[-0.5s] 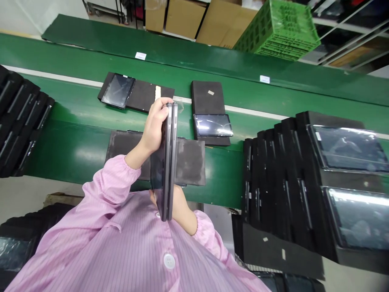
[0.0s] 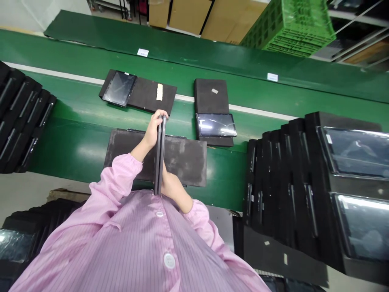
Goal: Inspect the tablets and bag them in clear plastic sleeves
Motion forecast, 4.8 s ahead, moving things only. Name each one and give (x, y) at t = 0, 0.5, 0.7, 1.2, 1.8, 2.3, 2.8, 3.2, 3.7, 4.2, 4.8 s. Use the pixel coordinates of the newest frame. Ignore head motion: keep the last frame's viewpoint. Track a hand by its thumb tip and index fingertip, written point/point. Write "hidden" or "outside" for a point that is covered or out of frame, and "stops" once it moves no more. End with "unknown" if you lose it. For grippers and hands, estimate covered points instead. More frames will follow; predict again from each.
grey tablet: (162, 156) (165, 163) (167, 167) (166, 173) (164, 179) (156, 163) (162, 153) (167, 146) (165, 154) (160, 162) (139, 156)
grey tablet: (158, 156) (161, 163) (163, 167) (161, 172) (160, 178) (150, 163) hidden hidden hidden hidden (186, 156)
clear plastic film: hidden hidden hidden hidden hidden hidden (162, 152) (117, 165) (164, 153) (162, 162) (139, 156)
left hand: (162, 116)/(165, 119) (170, 140)/(176, 126) (170, 158)/(177, 129) (171, 162)/(178, 136) (169, 163)/(177, 144) (149, 153)/(156, 133) (153, 174)/(154, 161) (158, 168)/(156, 159) (156, 170)/(155, 162) (149, 169)/(147, 167) (130, 162)/(133, 160)
right hand: (160, 183)/(159, 159) (165, 150)/(173, 124) (167, 152)/(173, 127) (168, 156)/(174, 134) (169, 159)/(175, 142) (166, 147)/(157, 153) (184, 150)/(184, 148) (138, 193)/(131, 195) (184, 155)/(182, 153) (175, 168)/(174, 168) (174, 171)/(177, 159)

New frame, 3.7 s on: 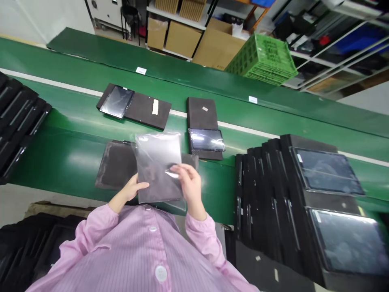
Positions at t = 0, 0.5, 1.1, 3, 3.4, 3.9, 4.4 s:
grey tablet: (159, 169) (155, 176) (133, 169) (131, 160) stops
clear plastic film: (159, 169) (156, 176) (133, 169) (129, 162) (132, 162) stops
left hand: (150, 185)/(149, 176) (143, 184)/(141, 180) (125, 175)/(127, 173) (120, 180)/(122, 172) (119, 179)/(121, 170) unknown
right hand: (178, 171)/(176, 169) (169, 183)/(168, 182) (167, 185)/(171, 173) (126, 168)/(125, 170) (139, 160)/(143, 155) unknown

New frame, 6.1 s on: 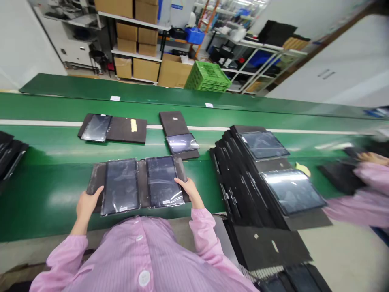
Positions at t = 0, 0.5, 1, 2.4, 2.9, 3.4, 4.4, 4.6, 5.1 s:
grey tablet: (121, 187) (200, 145) (280, 144) (293, 143) (301, 144) (308, 140) (304, 141) (304, 141) hidden
grey tablet: (164, 181) (271, 182) (313, 195) (328, 189) (342, 185) (353, 178) (342, 177) hidden hidden
worn black foam tray: (142, 184) (229, 161) (292, 168) (305, 164) (316, 163) (324, 158) (320, 160) hidden hidden
stack of black foam trays with tablets: (258, 178) (258, 178) (258, 178) (284, 170) (294, 167) (322, 164) (158, 158) stops
black foam tray with one tablet and white sticker: (179, 135) (179, 135) (179, 135) (179, 135) (179, 135) (179, 135) (179, 137) (178, 136) (165, 131)
left hand: (103, 187)/(95, 195) (175, 129)/(171, 132) unknown
right hand: (175, 180)/(179, 180) (278, 196)/(279, 201) (336, 216)/(327, 222) (295, 204)/(312, 200) (313, 198)/(337, 193) (314, 194)/(340, 184) (194, 155)/(196, 155) (189, 153)/(193, 152) (177, 149)/(179, 148)

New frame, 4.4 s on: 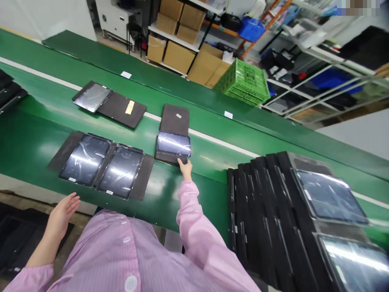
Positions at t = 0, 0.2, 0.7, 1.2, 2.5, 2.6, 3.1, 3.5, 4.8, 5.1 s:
clear plastic film with label: (86, 159) (86, 159) (86, 159) (86, 159) (65, 156) (58, 172) (24, 152) (51, 144) (75, 141) (75, 141)
clear plastic film with label: (122, 170) (122, 170) (122, 170) (122, 170) (122, 170) (122, 170) (122, 170) (122, 170) (122, 170) (115, 157)
black foam tray with one tablet and white sticker: (174, 135) (173, 133) (162, 122) (165, 121) stops
left hand: (72, 197)/(76, 194) (66, 211)/(69, 208) (53, 195)/(54, 193) (66, 155)/(66, 156) unknown
right hand: (180, 159)/(184, 159) (177, 155)/(183, 155) (165, 145)/(169, 146) (138, 170)/(143, 170) (57, 161)/(57, 162) (63, 165)/(67, 164) (6, 152)/(19, 156) (51, 129)/(60, 131) (129, 156)/(130, 151) (128, 170)/(127, 171)

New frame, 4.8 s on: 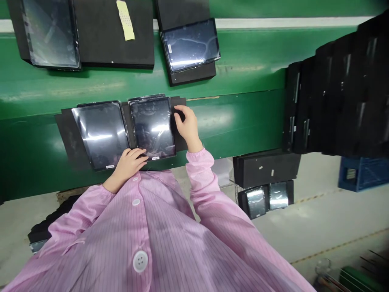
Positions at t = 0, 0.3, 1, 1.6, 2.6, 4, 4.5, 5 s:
grey tablet: (103, 135) (103, 135) (103, 135) (103, 135) (106, 138) (113, 144) (89, 177) (91, 171)
grey tablet: (153, 128) (153, 128) (153, 128) (153, 128) (150, 130) (122, 132) (115, 160) (114, 158)
clear plastic film with label: (153, 128) (150, 125) (120, 165) (125, 157) (151, 130) hidden hidden hidden
left hand: (146, 161)/(147, 159) (136, 154)/(137, 156) (140, 172)/(145, 163) (139, 168)/(144, 161) (101, 148)/(94, 146) (101, 145)/(98, 140) (46, 124)/(97, 119) (52, 113)/(107, 115)
right hand: (176, 114)/(173, 108) (185, 132)/(179, 133) (145, 178)/(135, 183) (155, 160)/(154, 161) (164, 136)/(169, 133) (124, 146)/(138, 135) (115, 209)/(118, 168) (116, 167)/(113, 168)

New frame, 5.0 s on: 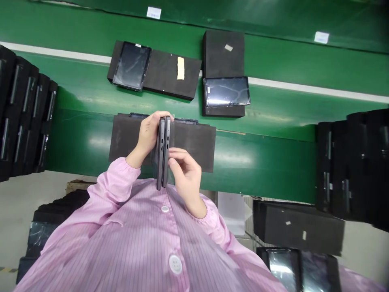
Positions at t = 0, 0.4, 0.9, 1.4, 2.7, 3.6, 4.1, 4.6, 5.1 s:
grey tablet: (160, 153) (158, 145) (158, 143) (165, 140) (182, 134) (170, 146) (170, 144) (162, 154) (155, 135)
grey tablet: (167, 152) (165, 144) (166, 143) (175, 139) (194, 132) (181, 146) (186, 142) (181, 156) (163, 134)
left hand: (157, 111)/(172, 122) (153, 100)/(169, 113) (156, 99)/(169, 113) (157, 101)/(170, 110) (178, 99)/(175, 116) (159, 110)/(171, 115) (165, 111)/(176, 115) (143, 118)/(153, 121) (156, 92)/(158, 101)
right hand: (170, 159)/(167, 159) (170, 150)/(168, 155) (162, 157)/(167, 151) (178, 151)/(175, 150) (201, 153)/(195, 143) (184, 158)/(181, 152) (177, 160)/(180, 149) (167, 177)/(170, 164) (151, 172)/(156, 153)

